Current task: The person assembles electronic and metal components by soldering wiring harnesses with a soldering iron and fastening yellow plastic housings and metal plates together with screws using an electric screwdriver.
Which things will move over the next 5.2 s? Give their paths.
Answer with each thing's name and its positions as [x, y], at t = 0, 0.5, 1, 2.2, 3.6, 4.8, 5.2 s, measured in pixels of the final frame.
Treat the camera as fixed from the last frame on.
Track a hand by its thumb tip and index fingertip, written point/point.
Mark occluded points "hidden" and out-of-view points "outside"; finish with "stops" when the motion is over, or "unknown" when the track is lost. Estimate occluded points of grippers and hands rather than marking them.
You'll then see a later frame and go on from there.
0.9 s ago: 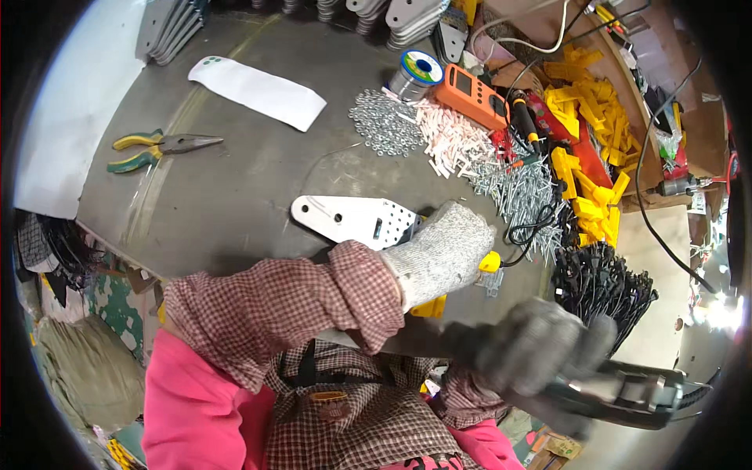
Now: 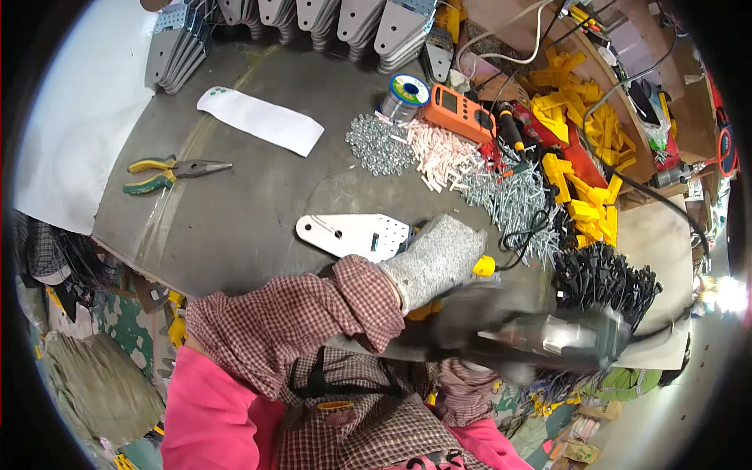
dark green electric screwdriver: [517, 334] [561, 354] [546, 338] [548, 236] [528, 264] [523, 265] [522, 266]
yellow plastic housing with metal plate: [405, 242] [408, 240] [406, 241] [427, 272] [419, 264] stops
left hand: [465, 274]/[465, 248] [469, 277]/[462, 257] [459, 278]/[458, 260] [417, 279]/[419, 238] [374, 257]/[374, 238] [382, 272]/[388, 248] [378, 268]/[392, 244]
right hand: [518, 388]/[484, 334] [542, 410]/[541, 336] [540, 360]/[512, 334] [536, 270]/[493, 217] [572, 262]/[563, 248] [571, 262]/[559, 249] [571, 260]/[561, 244]

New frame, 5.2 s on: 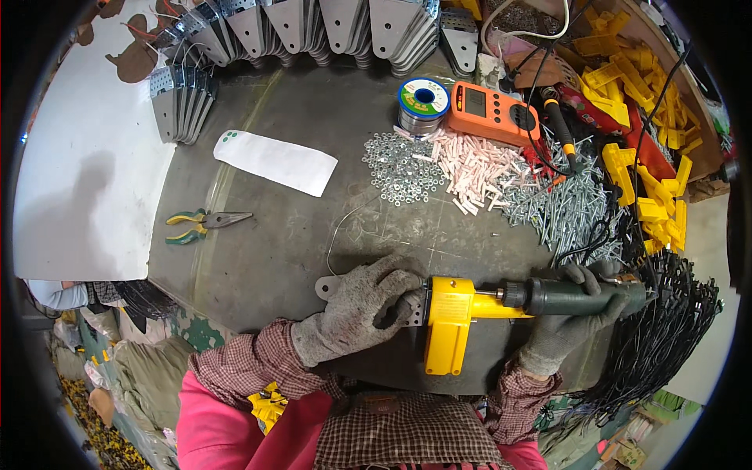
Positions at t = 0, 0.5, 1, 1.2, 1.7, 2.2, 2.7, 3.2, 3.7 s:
dark green electric screwdriver: [570, 297] [569, 293] [569, 295] [570, 296] [572, 298] [580, 307] [569, 314] stops
left hand: [407, 305]/[418, 284] [401, 300]/[422, 280] [402, 304]/[421, 280] [406, 304]/[420, 282] [403, 305]/[416, 290] [367, 170]/[361, 161] [389, 285]/[386, 272] [400, 323]/[399, 311] [400, 326]/[402, 314]
right hand: [625, 295]/[617, 271] [620, 290]/[611, 265] [621, 291]/[608, 278] [623, 293]/[610, 276] [624, 296]/[611, 275] [623, 309]/[612, 284] [619, 313]/[607, 290] [619, 317]/[598, 301] [611, 318]/[591, 297]

